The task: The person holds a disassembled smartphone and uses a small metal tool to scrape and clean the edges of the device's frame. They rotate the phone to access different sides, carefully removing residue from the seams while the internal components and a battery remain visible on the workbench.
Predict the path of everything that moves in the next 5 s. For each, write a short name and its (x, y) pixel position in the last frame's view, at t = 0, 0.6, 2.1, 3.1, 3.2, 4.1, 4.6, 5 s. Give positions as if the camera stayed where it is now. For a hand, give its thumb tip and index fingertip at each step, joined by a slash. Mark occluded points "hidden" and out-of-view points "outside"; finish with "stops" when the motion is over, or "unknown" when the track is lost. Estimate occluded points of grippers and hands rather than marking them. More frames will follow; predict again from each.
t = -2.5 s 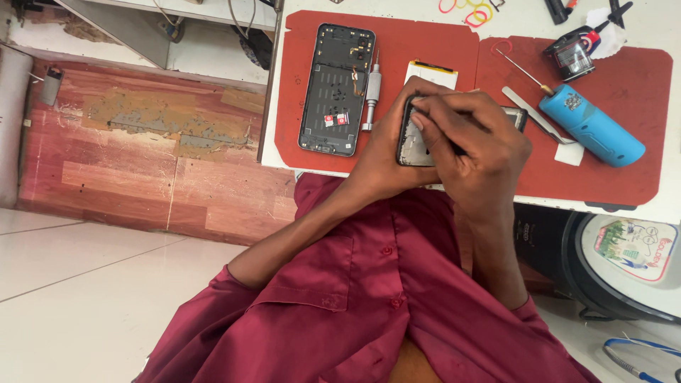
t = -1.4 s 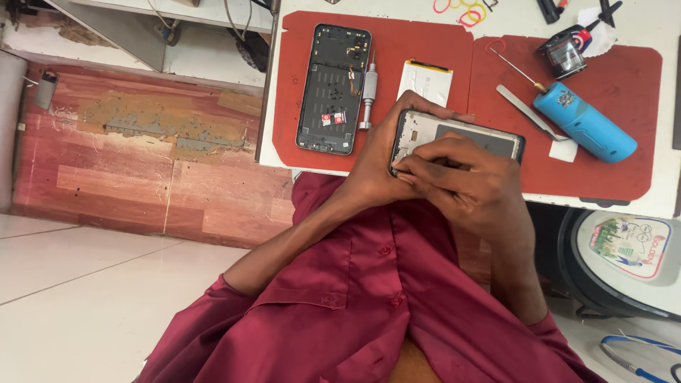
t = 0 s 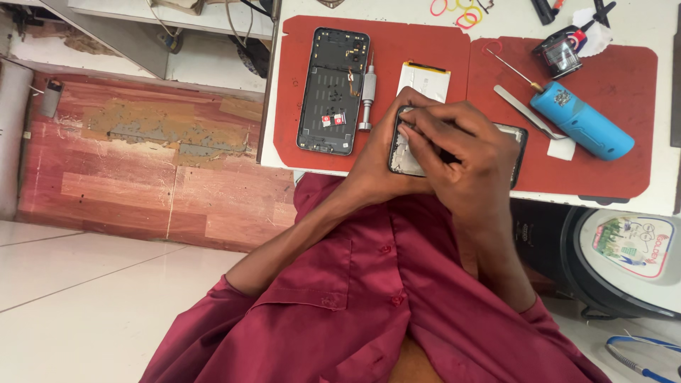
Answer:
small dark metal scraper blade: (402, 119) (410, 114) (411, 118) (401, 129) (395, 148) (404, 135) (394, 137) (401, 147)
right hand: (408, 131)/(413, 112) (415, 123)/(423, 104) (414, 127)/(424, 108) (406, 141)/(409, 124) (404, 156)/(405, 140) (408, 143)/(415, 124) (403, 151)/(406, 137) (406, 154)/(411, 138)

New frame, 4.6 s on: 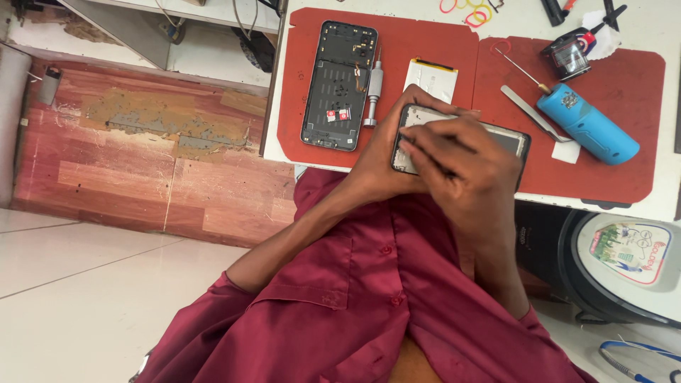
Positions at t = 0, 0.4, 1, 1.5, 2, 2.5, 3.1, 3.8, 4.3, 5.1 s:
silver and black phone frame: (461, 149) (463, 154) (466, 151) (460, 146) (462, 152) (460, 157) (459, 160) (466, 163) (463, 164) (424, 144)
small dark metal scraper blade: (401, 135) (408, 146) (417, 113) (394, 154) (419, 128) (401, 169) (405, 159) (406, 160) (407, 160) (454, 87)
left hand: (450, 182)/(438, 118) (448, 187)/(443, 118) (449, 183)/(436, 124) (444, 170)/(432, 117) (445, 183)/(437, 122) (448, 193)/(444, 124) (453, 188)/(448, 122) (449, 198)/(455, 127) (455, 196)/(452, 131) (404, 104)/(446, 78)
right hand: (410, 150)/(414, 135) (413, 153)/(419, 136) (420, 122)/(432, 104) (403, 166)/(403, 148) (423, 136)/(432, 116) (408, 174)/(408, 158) (408, 167)/(412, 148) (420, 181)/(410, 168) (412, 164)/(417, 150) (452, 96)/(470, 79)

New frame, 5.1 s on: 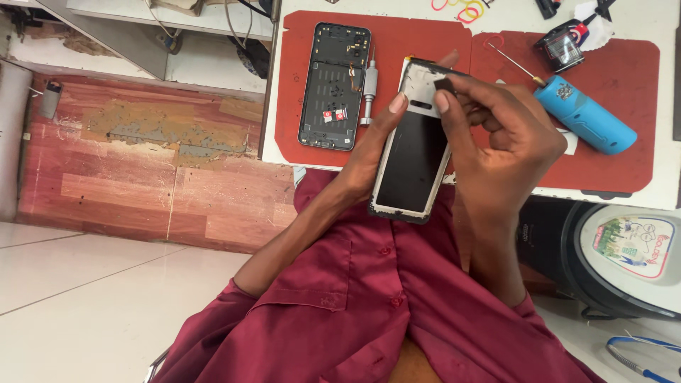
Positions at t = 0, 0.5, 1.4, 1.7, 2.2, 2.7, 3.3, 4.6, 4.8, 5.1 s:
silver and black phone frame: (416, 143) (419, 152) (412, 154) (413, 154) (408, 155) (415, 157) (408, 159) stops
small dark metal scraper blade: (443, 85) (431, 76) (414, 93) (426, 81) (406, 100) (414, 91) (420, 94) (424, 95) stops
left hand: (395, 103)/(436, 77) (391, 102)/(435, 105) (392, 108)/(437, 119) (393, 103)/(439, 116) (408, 145)/(407, 96) (399, 113)/(425, 99) (394, 102)/(433, 99) (398, 103)/(437, 110) (399, 99)/(439, 106) (399, 102)/(440, 114)
right hand: (441, 94)/(458, 77) (429, 84)/(445, 75) (417, 97)/(425, 82) (425, 88)/(438, 78) (412, 101)/(419, 92) (415, 97)/(426, 86) (418, 103)/(430, 92) stops

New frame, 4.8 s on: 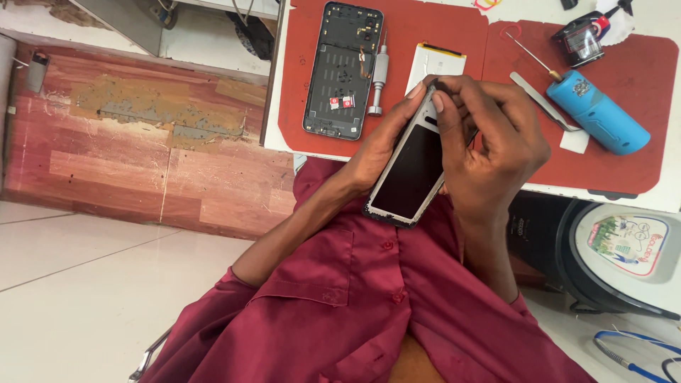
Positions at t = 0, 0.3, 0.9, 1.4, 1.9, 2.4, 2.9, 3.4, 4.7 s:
small dark metal scraper blade: (439, 86) (442, 90) (443, 88) (441, 88) (430, 95) (435, 92) (422, 97) (408, 110) (422, 101)
left hand: (411, 90)/(451, 99) (411, 93)/(452, 108) (408, 102)/(447, 101) (411, 97)/(449, 95) (412, 106)/(440, 100) (410, 116)/(434, 91) (403, 90)/(437, 92) (397, 92)/(427, 85) (397, 94)/(436, 95)
right hand: (435, 94)/(451, 87) (438, 99)/(452, 84) (440, 95)/(452, 87) (437, 95)/(452, 82) (434, 103)/(440, 92) (435, 99)/(446, 89) (423, 104)/(432, 89) (412, 118)/(422, 101) (423, 108)/(435, 90)

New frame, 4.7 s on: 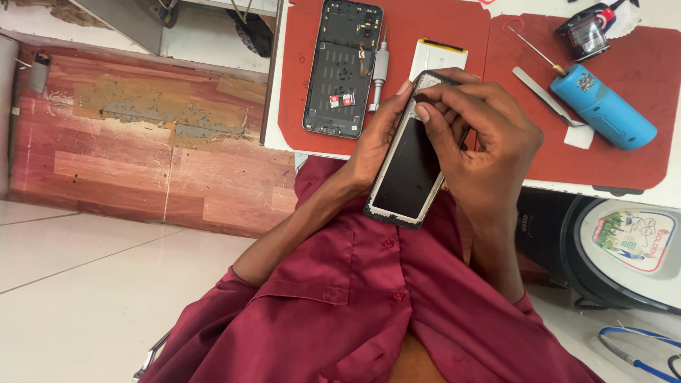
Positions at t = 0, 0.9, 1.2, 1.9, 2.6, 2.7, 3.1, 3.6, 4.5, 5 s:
small dark metal scraper blade: (420, 99) (410, 104) (410, 109) (399, 124) (413, 102) (414, 102) (403, 120) (401, 127) (403, 127) (405, 119)
left hand: (396, 92)/(435, 93) (396, 87)/(430, 103) (397, 88)/(435, 104) (397, 89)/(440, 92) (397, 103)/(422, 85) (398, 106)/(419, 88) (401, 81)/(453, 86) (403, 78)/(454, 93) stops
right hand: (421, 106)/(433, 88) (413, 105)/(423, 90) (413, 112)/(417, 96) (405, 130)/(409, 115) (418, 114)/(429, 95) (413, 105)/(423, 88) (407, 125)/(413, 108) (404, 136)/(412, 116) (406, 134)/(413, 116) (405, 126)/(415, 110)

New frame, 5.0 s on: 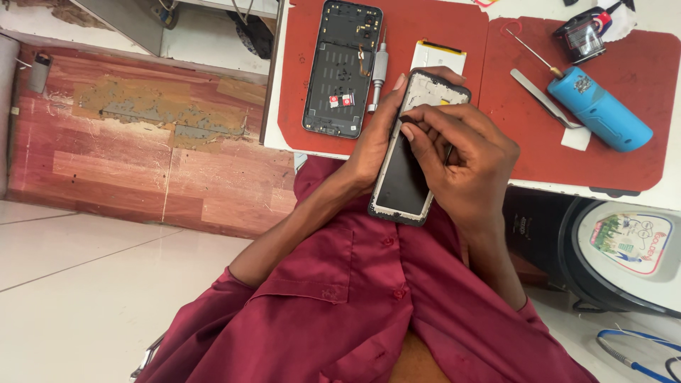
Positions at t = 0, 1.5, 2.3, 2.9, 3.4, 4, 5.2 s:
silver and black phone frame: (419, 147) (417, 142) (411, 149) (410, 139) (435, 104) (449, 94) (452, 93)
small dark metal scraper blade: (405, 120) (392, 144) (383, 159) (394, 155) (423, 124) (439, 105) (438, 105)
left hand: (399, 77)/(452, 89) (398, 69)/(445, 83) (384, 74)/(441, 81) (376, 66)/(437, 69) (395, 76)/(455, 66) (396, 104)/(434, 83) (394, 111)/(435, 91)
right hand: (406, 126)/(415, 111) (397, 149)/(401, 133) (386, 169)/(389, 152) (395, 161)/(402, 145) (421, 126)/(430, 119) (439, 113)/(450, 102) (438, 115)/(450, 103)

